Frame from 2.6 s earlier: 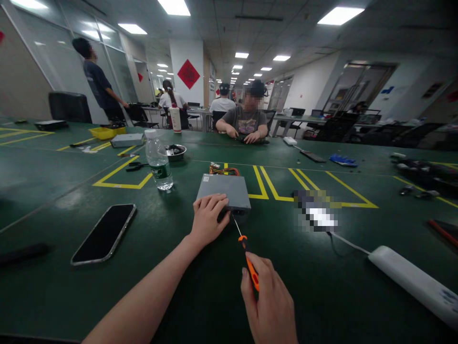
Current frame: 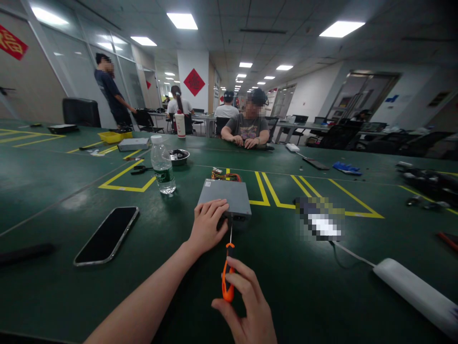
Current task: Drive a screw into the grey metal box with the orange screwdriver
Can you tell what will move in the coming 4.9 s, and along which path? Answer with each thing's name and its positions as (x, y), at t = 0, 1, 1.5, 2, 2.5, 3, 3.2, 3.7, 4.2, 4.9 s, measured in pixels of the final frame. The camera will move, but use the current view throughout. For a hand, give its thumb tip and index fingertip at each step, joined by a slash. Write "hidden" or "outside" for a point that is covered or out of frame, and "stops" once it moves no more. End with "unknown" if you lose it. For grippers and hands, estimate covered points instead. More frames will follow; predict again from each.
orange and black screwdriver: (229, 261) (233, 258) (233, 257) (235, 258) stops
right hand: (219, 301)/(221, 277) (230, 293)/(229, 284) (232, 297)/(230, 282) (235, 301)/(231, 280) (235, 301)/(227, 277) (229, 301)/(222, 279) (230, 300)/(233, 286) (233, 300)/(234, 284) (233, 305)/(238, 278) (237, 296)/(230, 273)

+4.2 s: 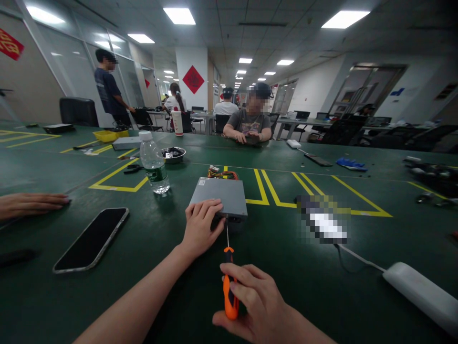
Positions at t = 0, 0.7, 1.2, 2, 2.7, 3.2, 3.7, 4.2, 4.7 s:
orange and black screwdriver: (230, 266) (226, 266) (226, 267) (245, 274) (253, 268) (251, 268) stops
right hand: (220, 326)/(227, 291) (224, 315)/(217, 286) (221, 321)/(220, 290) (247, 332)/(248, 313) (257, 312)/(257, 295) (249, 315)/(250, 295) (246, 326)/(246, 295) (249, 331)/(244, 292) (248, 332)/(247, 293)

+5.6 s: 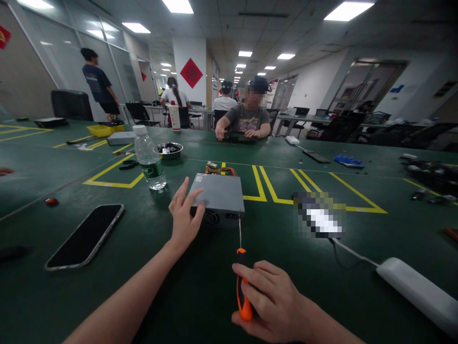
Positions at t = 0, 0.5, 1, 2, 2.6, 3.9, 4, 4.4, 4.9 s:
orange and black screwdriver: (243, 267) (245, 266) (246, 266) (243, 265) (240, 269) (224, 265) stops
left hand: (200, 203)/(203, 191) (218, 218)/(224, 203) stops
right hand: (240, 318)/(241, 293) (242, 314)/(245, 296) (243, 317)/(245, 293) (245, 323)/(235, 288) (242, 330)/(240, 292) (218, 322)/(222, 294) (218, 323)/(226, 295) (221, 316)/(222, 296) (221, 320)/(221, 298)

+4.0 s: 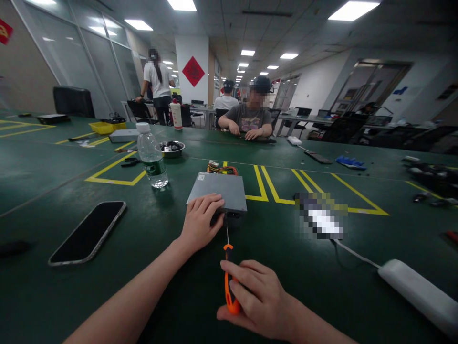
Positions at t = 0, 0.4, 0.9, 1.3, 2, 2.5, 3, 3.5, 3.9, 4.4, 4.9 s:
orange and black screwdriver: (229, 263) (228, 262) (227, 263) (227, 263) (231, 262) (231, 262) (227, 262) (225, 263) (228, 262) (250, 262) (247, 261)
right hand: (221, 320)/(228, 293) (224, 314)/(225, 294) (224, 317)/(224, 296) (224, 316)/(220, 287) (224, 311)/(225, 279) (226, 328)/(226, 280) (228, 320)/(221, 288) (226, 316)/(219, 286) (223, 317)/(225, 284) (254, 307)/(252, 285) (251, 315)/(246, 282)

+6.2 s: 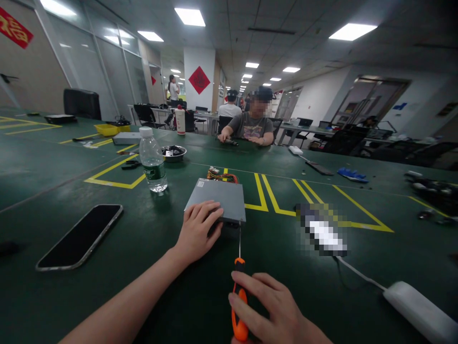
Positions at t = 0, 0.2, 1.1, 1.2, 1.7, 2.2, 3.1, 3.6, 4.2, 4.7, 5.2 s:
orange and black screwdriver: (240, 278) (242, 280) (238, 282) (237, 282) (240, 280) (241, 280) (242, 280) (243, 281) (229, 279) (224, 279) (223, 279)
right hand: (237, 337)/(233, 302) outside/(239, 304) outside/(233, 302) (233, 343)/(225, 304) (235, 340)/(230, 309) (235, 335)/(237, 314) (236, 338)/(241, 308) (239, 339)/(241, 314) (229, 336)/(229, 310) (221, 339)/(212, 308) (212, 333)/(213, 308)

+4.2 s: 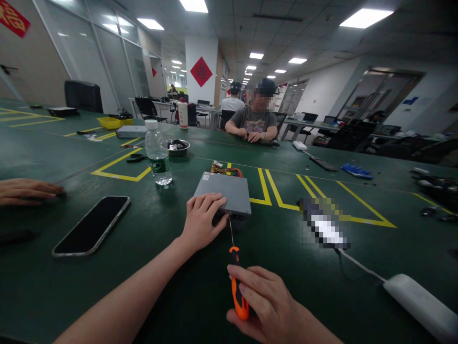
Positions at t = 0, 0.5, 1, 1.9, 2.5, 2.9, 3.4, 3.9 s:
right hand: (238, 315)/(237, 292) (230, 318)/(220, 291) (222, 313)/(221, 291) (225, 319)/(226, 296) (227, 319)/(221, 293) (229, 324)/(228, 296) (232, 320)/(227, 289) (224, 316)/(217, 288)

